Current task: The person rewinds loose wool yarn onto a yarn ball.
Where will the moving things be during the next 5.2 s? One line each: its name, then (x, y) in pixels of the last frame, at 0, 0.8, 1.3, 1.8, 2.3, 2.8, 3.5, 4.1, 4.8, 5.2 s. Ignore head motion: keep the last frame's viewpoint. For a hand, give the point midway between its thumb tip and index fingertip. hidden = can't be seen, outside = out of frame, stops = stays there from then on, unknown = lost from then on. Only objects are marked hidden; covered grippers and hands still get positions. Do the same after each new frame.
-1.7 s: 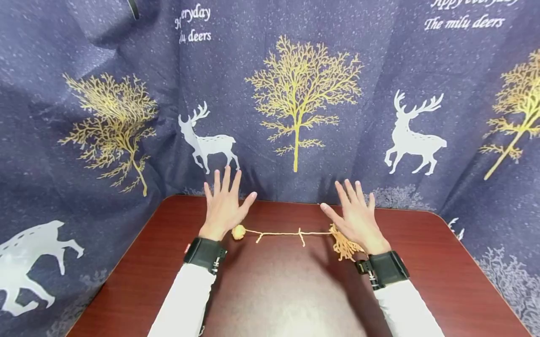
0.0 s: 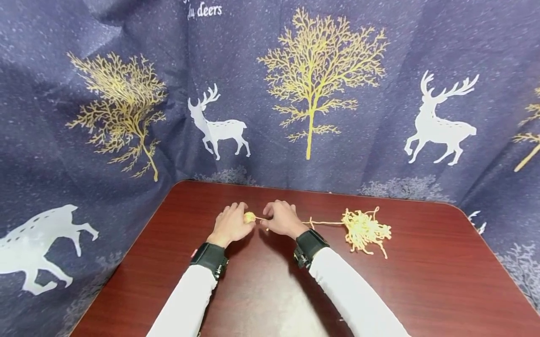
small yellow yarn ball: (249, 217) (250, 218) (248, 217) (260, 213) (271, 211) (284, 212) (287, 205) (256, 187) (240, 183) (243, 185)
left hand: (248, 217) (251, 220) (249, 221) (263, 216) (273, 215) (281, 209) (287, 206) (255, 187) (239, 183) (243, 185)
right hand: (262, 219) (260, 221) (262, 221) (271, 220) (275, 216) (277, 216) (289, 214) (335, 221) (419, 230) (425, 232)

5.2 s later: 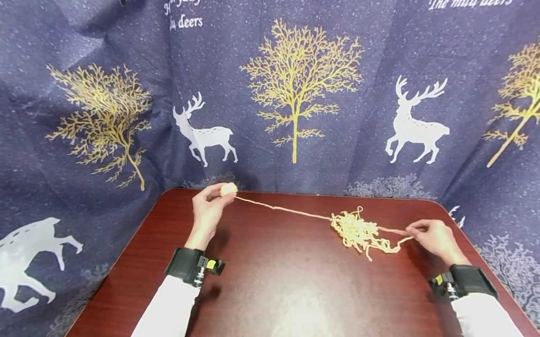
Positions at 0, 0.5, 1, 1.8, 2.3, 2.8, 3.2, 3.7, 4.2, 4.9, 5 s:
small yellow yarn ball: (229, 190) (276, 196) (256, 193) (236, 191) (268, 189) (289, 191) (289, 190) (289, 193) (294, 208) (295, 184) (288, 177)
left hand: (230, 189) (276, 197) (256, 195) (236, 191) (269, 189) (289, 190) (289, 188) (290, 193) (296, 209) (292, 187) (285, 179)
right hand: (407, 228) (299, 215) (311, 215) (401, 231) (339, 208) (292, 199) (291, 206) (298, 201) (316, 183) (303, 188) (299, 192)

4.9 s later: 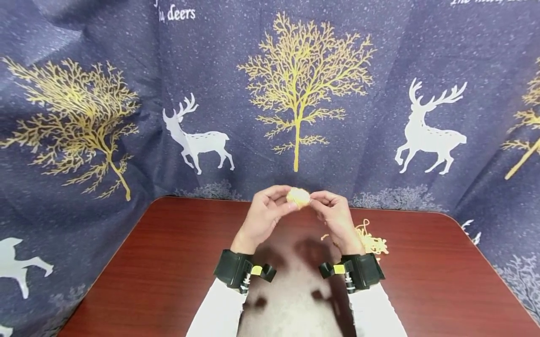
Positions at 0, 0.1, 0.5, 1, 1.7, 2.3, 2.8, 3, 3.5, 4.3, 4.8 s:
small yellow yarn ball: (298, 197) (291, 189) (286, 193) (303, 234) (291, 194) (291, 203) (302, 225) (302, 219) (285, 188) (299, 225) (294, 194)
tangle of loose yellow yarn: (360, 242) (361, 242) (361, 242) (357, 246) (355, 246) (353, 247) (353, 247) (352, 246) (350, 246) stops
left hand: (294, 200) (287, 191) (286, 194) (304, 233) (290, 195) (294, 204) (303, 228) (300, 219) (281, 191) (300, 226) (289, 197)
right hand: (306, 200) (301, 204) (295, 216) (307, 204) (301, 207) (301, 208) (307, 199) (306, 200) (297, 211) (309, 200) (299, 208)

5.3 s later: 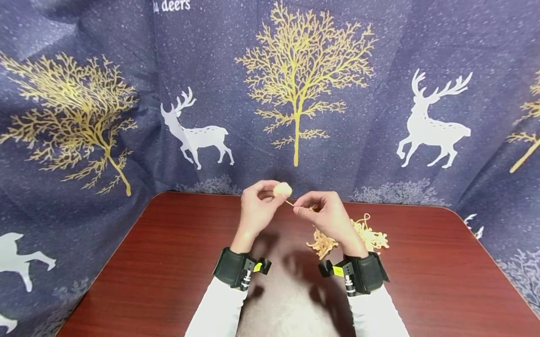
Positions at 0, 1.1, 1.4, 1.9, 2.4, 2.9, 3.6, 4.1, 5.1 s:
small yellow yarn ball: (283, 190) (290, 190) (282, 184) (295, 225) (290, 203) (282, 188) (300, 225) (284, 185) (301, 225)
left hand: (283, 190) (285, 191) (282, 186) (297, 227) (286, 204) (281, 189) (297, 225) (277, 186) (300, 225)
right hand: (294, 209) (298, 205) (295, 212) (302, 206) (301, 206) (295, 212) (307, 198) (298, 205) (309, 195)

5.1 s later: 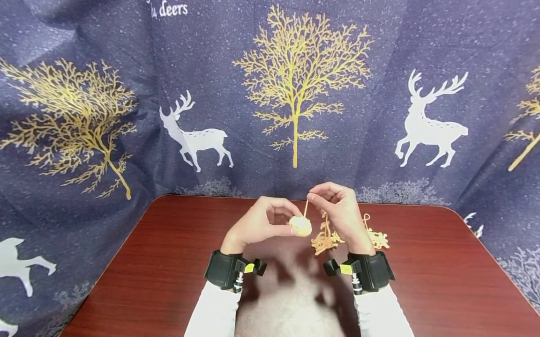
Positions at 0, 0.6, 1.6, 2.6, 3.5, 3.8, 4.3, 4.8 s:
small yellow yarn ball: (300, 226) (285, 188) (286, 195) (297, 223) (288, 205) (295, 226) (291, 202) (282, 189)
left hand: (299, 226) (283, 189) (279, 195) (295, 222) (287, 205) (294, 226) (285, 201) (277, 184)
right hand: (308, 196) (291, 209) (298, 206) (302, 202) (297, 207) (304, 201) (297, 207) (292, 210)

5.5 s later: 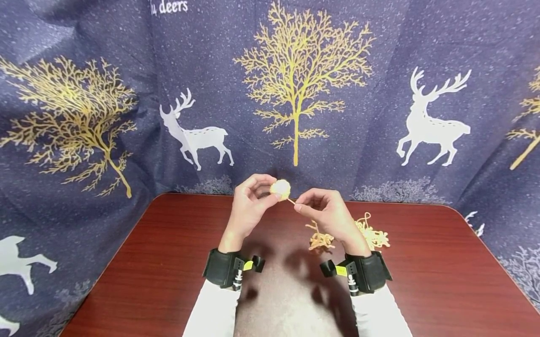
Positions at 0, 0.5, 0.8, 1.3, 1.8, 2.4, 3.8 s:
small yellow yarn ball: (280, 190) (287, 206) (298, 223) (288, 194) (257, 174) (251, 175) (278, 182)
tangle of loose yellow yarn: (348, 239) (348, 238) (349, 239) (349, 239) (346, 237) (364, 237) (363, 239)
left hand: (277, 189) (287, 206) (299, 224) (283, 195) (254, 175) (248, 176) (275, 184)
right hand: (296, 207) (299, 206) (305, 201) (300, 203) (314, 208) (380, 222) (290, 208)

